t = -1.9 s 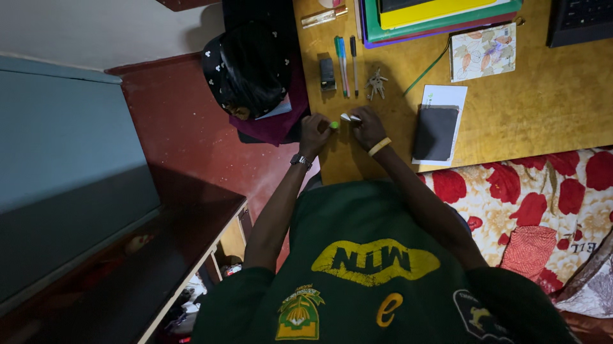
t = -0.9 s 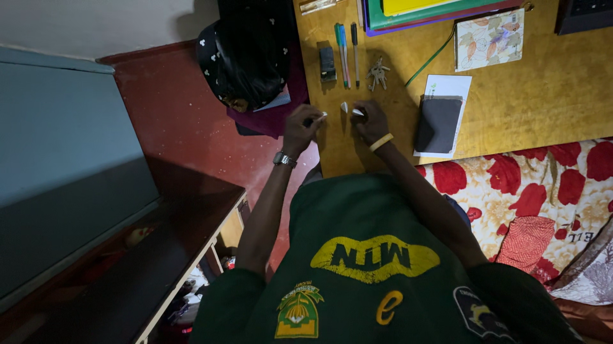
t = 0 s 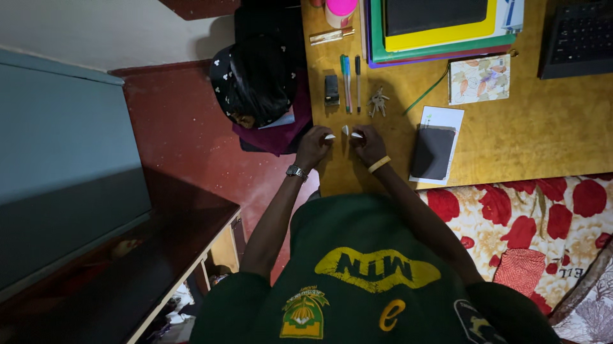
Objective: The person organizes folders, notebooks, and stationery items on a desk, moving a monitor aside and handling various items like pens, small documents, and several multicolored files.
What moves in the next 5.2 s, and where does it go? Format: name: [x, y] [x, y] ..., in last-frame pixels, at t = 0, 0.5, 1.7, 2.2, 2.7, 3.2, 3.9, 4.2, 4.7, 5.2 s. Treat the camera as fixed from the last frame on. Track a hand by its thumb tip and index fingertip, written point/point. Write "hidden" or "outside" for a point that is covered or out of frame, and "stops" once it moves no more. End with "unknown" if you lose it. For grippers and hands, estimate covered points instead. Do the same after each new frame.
black notebook with clasp: [436, 14] [436, 14] [436, 14] [436, 14] [436, 14] outside outside [439, 3] [478, 42] [508, 120]
yellow notebook: [441, 34] [441, 34] [441, 34] [441, 34] [441, 34] [441, 34] [435, 17] [435, 42] [475, 83] [499, 104]
blue and white spiral notebook: [511, 16] [511, 16] [511, 16] [511, 16] [511, 16] [511, 16] outside outside outside outside
left hand: [331, 141]/[330, 133] [329, 141]/[330, 132] [328, 141]/[327, 130] [306, 127]/[304, 114] [376, 51]/[370, 42] [389, 18]/[373, 5] [392, 18]/[379, 11] [399, 30]/[395, 32] [416, 76]/[413, 67] [450, 139]/[445, 123]
right hand: [353, 140]/[356, 129] [353, 140]/[355, 129] [354, 140]/[356, 125] [371, 140]/[377, 126] [404, 104]/[423, 84] [455, 43]/[480, 29] [455, 23]/[504, 9] [469, 28]/[485, 35] [522, 79]/[499, 62] [475, 139]/[465, 126]

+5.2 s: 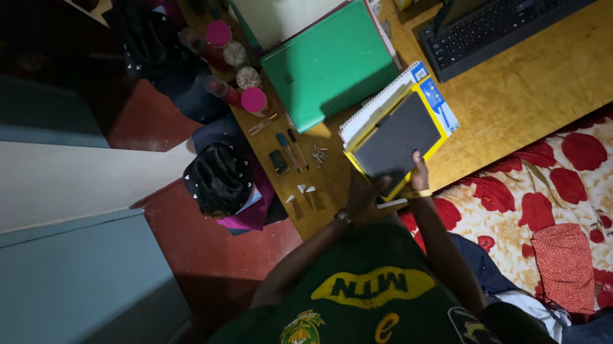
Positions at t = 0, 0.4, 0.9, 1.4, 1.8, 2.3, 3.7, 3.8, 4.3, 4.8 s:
black notebook with clasp: [398, 143] [450, 182] [459, 166] [449, 162] [451, 166] [451, 160] [379, 139] stops
yellow notebook: [395, 129] [472, 151] [470, 134] [465, 126] [467, 129] [468, 121] [408, 116] [406, 117] stops
blue and white spiral notebook: [407, 107] [492, 131] [508, 117] [528, 105] [550, 110] stops
white booklet with colored stripe: hidden hidden hidden hidden hidden hidden [434, 160] [433, 160] [529, 172] [438, 160]
left hand: [378, 170]/[370, 156] [401, 170]/[405, 166] [431, 169]/[425, 167] [429, 169]/[417, 151] [437, 172]/[427, 160] [442, 164]/[431, 146] [360, 153]/[349, 133] [359, 154]/[347, 133] [354, 154]/[350, 139] [354, 155]/[349, 142]
right hand: [417, 152]/[407, 143] [470, 183]/[471, 166] [472, 160]/[483, 152] [453, 162]/[482, 152] [451, 166]/[480, 154] [452, 160]/[484, 151] [425, 177]/[463, 163] [433, 174]/[459, 167] [512, 188]/[513, 188] [457, 168]/[461, 166]

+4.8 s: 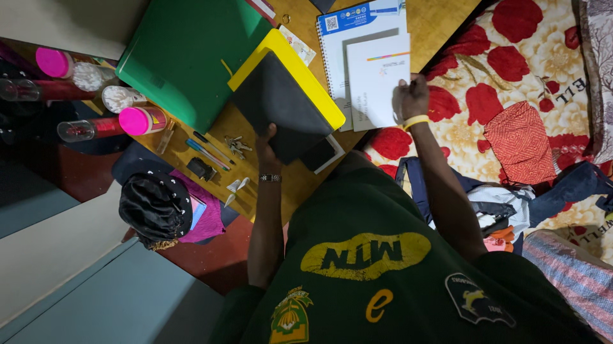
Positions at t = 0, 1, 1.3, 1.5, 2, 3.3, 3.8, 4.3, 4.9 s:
black notebook with clasp: [282, 107] [278, 112] [282, 110] [284, 110] [295, 112] [367, 79] stops
yellow notebook: [297, 72] [293, 76] [299, 75] [301, 76] [313, 75] [382, 29] [381, 29] [381, 29] [384, 67]
left hand: [274, 127]/[268, 111] [272, 129]/[264, 113] [276, 129]/[266, 112] [278, 129]/[267, 113] [288, 130]/[276, 110] [360, 89]/[346, 71] [355, 91]/[333, 72] [351, 92]/[334, 76] [353, 90]/[339, 75]
right hand: [403, 82]/[406, 79] [384, 115]/[406, 105] [377, 123]/[397, 114] [385, 120]/[396, 112] [385, 123]/[394, 104] [384, 85]/[399, 66] [382, 88]/[400, 68] [383, 88]/[405, 67] [386, 88]/[399, 63]

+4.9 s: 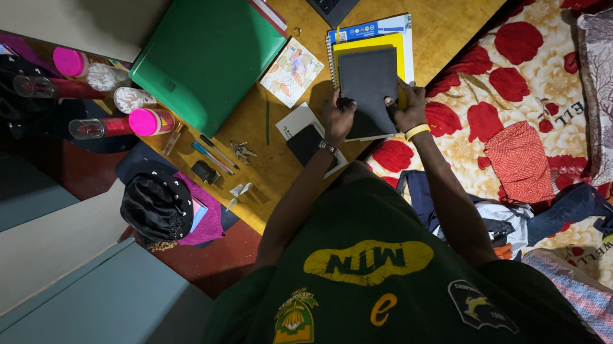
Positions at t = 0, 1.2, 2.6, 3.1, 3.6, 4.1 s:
black notebook with clasp: [370, 93] [383, 85] [380, 89] [380, 86] stops
left hand: [354, 103]/[340, 87] [363, 102]/[357, 93] [359, 107]/[350, 92] [358, 107]/[350, 92] [357, 103]/[349, 88] [359, 101]/[347, 83]
right hand: [386, 102]/[399, 78] [402, 90]/[405, 78] [390, 95]/[409, 81] stops

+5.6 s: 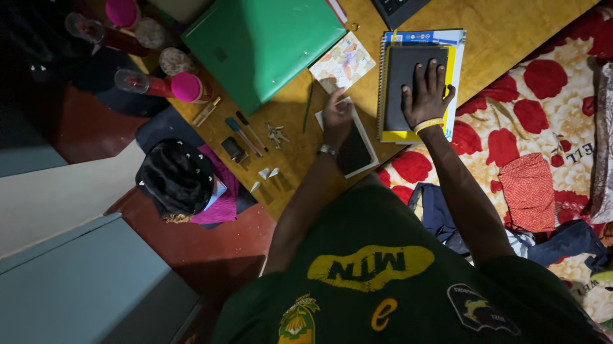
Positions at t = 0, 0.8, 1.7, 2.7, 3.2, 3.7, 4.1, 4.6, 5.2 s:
green spring file folder: [265, 40] [265, 40] [251, 38] [250, 76] [219, 78] [229, 91] [292, 131] [294, 136] [256, 155]
left hand: [352, 103]/[346, 90] [271, 98]/[274, 92] [272, 103]/[273, 100] [303, 117]/[286, 96] [277, 100]/[263, 82] [274, 113]/[276, 103] [309, 142]/[308, 135] [306, 146]/[301, 140] [265, 92]/[270, 89]
right hand: [404, 89]/[419, 66] [309, 93]/[310, 79] [301, 75]/[301, 76] [313, 101]/[313, 99] [330, 92]/[329, 82] [351, 93]/[347, 84] [369, 128]/[374, 115] [371, 132]/[375, 121] [363, 134]/[386, 108]

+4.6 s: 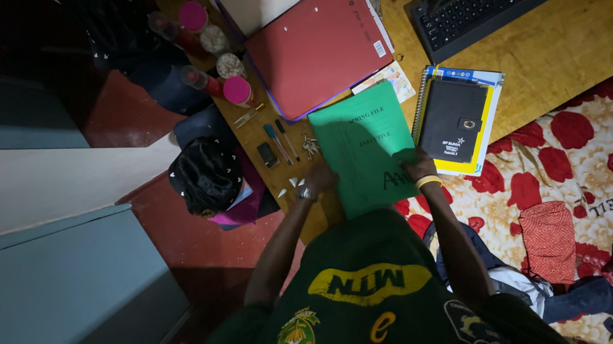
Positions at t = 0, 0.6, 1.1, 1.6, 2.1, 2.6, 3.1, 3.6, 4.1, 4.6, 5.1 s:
red spring file folder: [319, 53] [319, 53] [323, 52] [325, 58] [333, 68] [340, 83] [365, 42] [366, 55] [355, 66] [332, 88] [363, 140]
left hand: [336, 165]/[332, 159] [305, 109]/[309, 107] [297, 107]/[302, 108] [312, 120]/[320, 126] [340, 129]/[338, 123] [338, 133]/[323, 117] [321, 99]/[305, 88] [329, 105]/[321, 91] [331, 117]/[322, 98] [327, 121]/[339, 110] [336, 146]/[341, 151]
right hand: [400, 161]/[404, 152] [396, 162]/[421, 141] [354, 125]/[363, 99] [350, 113]/[344, 87] [365, 103]/[360, 85] [386, 90]/[369, 76] [393, 68]/[400, 58] [391, 66]/[396, 65] [383, 76]/[385, 71] [348, 145]/[349, 139] [330, 173]/[333, 161]

